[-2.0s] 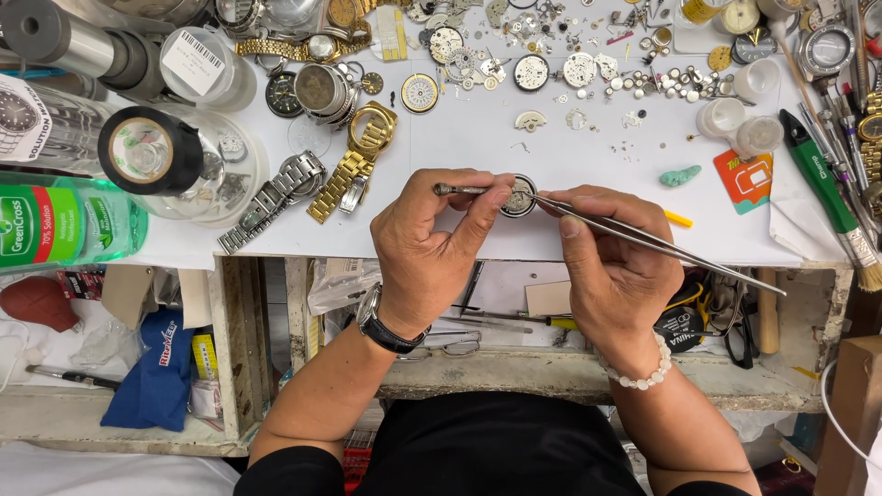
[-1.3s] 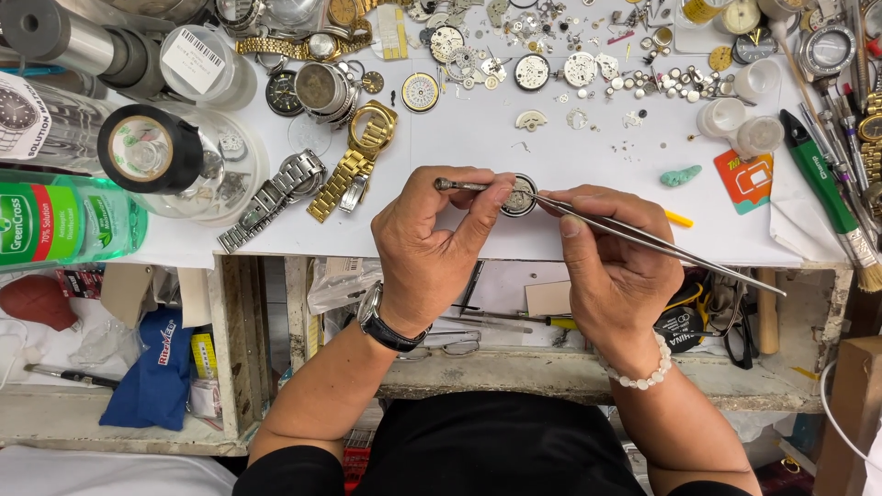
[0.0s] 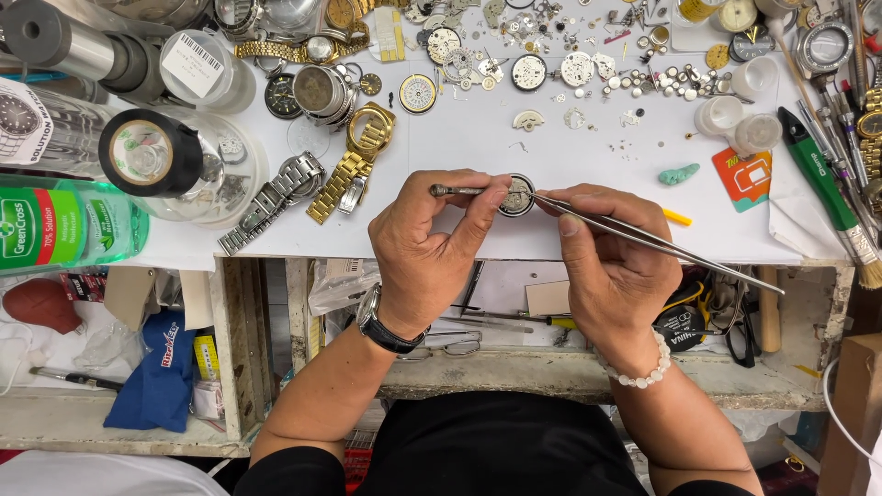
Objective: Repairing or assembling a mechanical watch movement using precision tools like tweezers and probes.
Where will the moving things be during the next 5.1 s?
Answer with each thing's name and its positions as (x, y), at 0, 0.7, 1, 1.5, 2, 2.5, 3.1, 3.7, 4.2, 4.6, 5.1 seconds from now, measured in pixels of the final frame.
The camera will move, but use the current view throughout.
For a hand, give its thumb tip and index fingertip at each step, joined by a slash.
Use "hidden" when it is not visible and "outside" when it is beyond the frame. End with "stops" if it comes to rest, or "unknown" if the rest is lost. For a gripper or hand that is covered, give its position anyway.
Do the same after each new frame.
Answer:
small metal precision screwdriver: (466, 190) (465, 190) (466, 190) (447, 180) (450, 175) (503, 314) (602, 272) (724, 221) stops
long steel tweezers: (657, 244) (655, 244) (656, 245) (665, 240) (657, 246) (670, 369) (717, 276) (641, 347) (845, 236) (825, 277) (668, 311)
left hand: (497, 191)/(480, 179) (499, 191)/(482, 179) (501, 191)/(482, 177) (475, 181)/(463, 176) (472, 193)/(460, 187) (528, 356)/(526, 324) (540, 249)/(480, 162) (517, 228)/(471, 136) (523, 228)/(477, 132) (528, 231)/(481, 136) (517, 231)/(468, 135)
right hand: (568, 214)/(581, 206) (567, 215)/(580, 204) (567, 214)/(580, 206) (579, 210)/(588, 202) (570, 218)/(587, 206) (657, 393)/(668, 333) (719, 221)/(693, 232) (615, 323)/(619, 287) (809, 187)/(868, 146) (781, 213)/(770, 216) (622, 298)/(655, 270)

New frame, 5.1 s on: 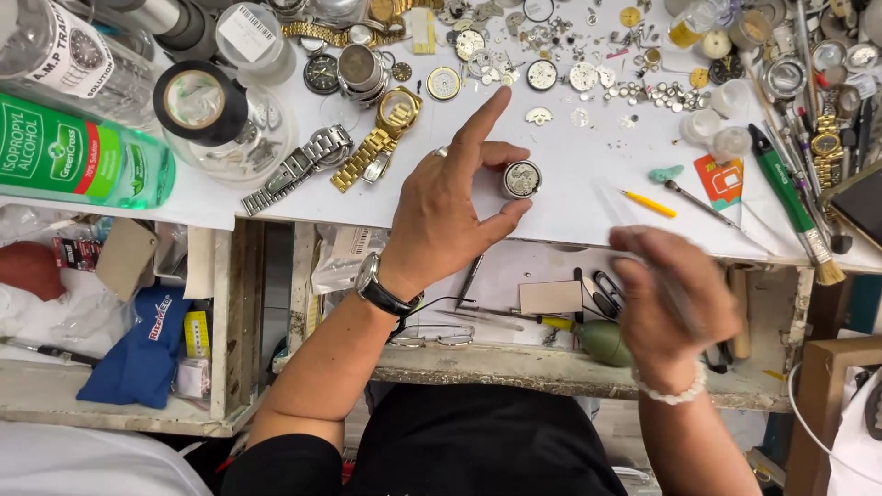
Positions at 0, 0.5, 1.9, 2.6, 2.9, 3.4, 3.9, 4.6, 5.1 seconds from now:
long steel tweezers: (659, 273) (595, 272) (587, 273) (644, 259) (616, 266) (613, 260) (617, 260) (623, 266) (790, 350)
round watch movement with black rim: (521, 179) (521, 179) (522, 180) (552, 175) (532, 188) stops
left hand: (526, 205)/(498, 101) (532, 206)/(501, 99) (527, 205)/(501, 101) (537, 209)/(489, 95) stops
right hand: (619, 263)/(648, 237) (566, 256)/(577, 244) (565, 255)/(564, 249) (627, 242)/(626, 236) (598, 252)/(600, 249) (592, 244)/(595, 241) (593, 242)/(593, 239) (601, 250)/(600, 248) outside/(810, 318)

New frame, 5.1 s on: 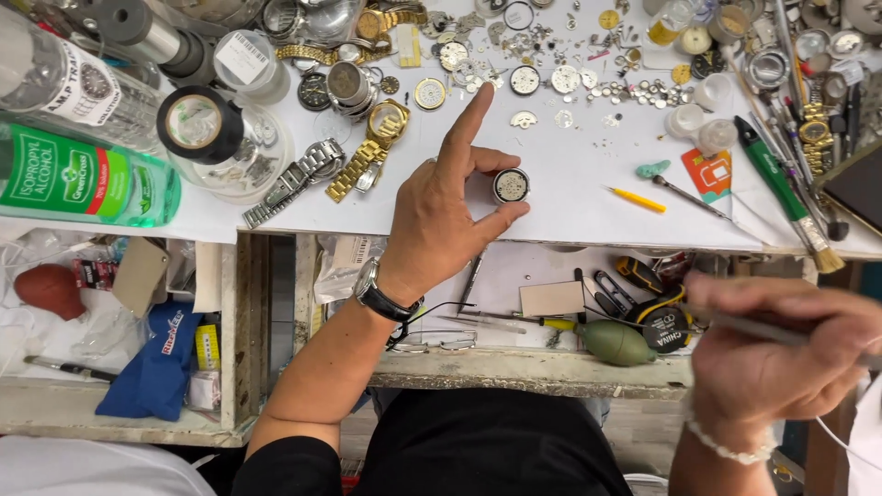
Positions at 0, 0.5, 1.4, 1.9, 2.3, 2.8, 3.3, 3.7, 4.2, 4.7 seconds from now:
long steel tweezers: (772, 332) (713, 210) (684, 211) (663, 211) stops
green cleaning putty lump: (652, 168) (652, 168) (663, 204) (573, 187) (553, 182) (527, 174) (521, 175) stops
left hand: (524, 209)/(480, 96) (532, 207)/(488, 94) (527, 214)/(483, 96) (527, 216)/(477, 94) (525, 213)/(483, 101) (525, 212)/(491, 109) (521, 206)/(492, 107) (520, 207)/(497, 122) (520, 205)/(497, 134) (520, 205)/(498, 138)
right hand: (868, 332)/(796, 301) (683, 194)/(684, 188) (652, 202)/(648, 201) (574, 193)/(561, 166) (532, 181)/(514, 172) (546, 184)/(532, 168) (540, 178)/(524, 171) (533, 188)/(518, 178) stops

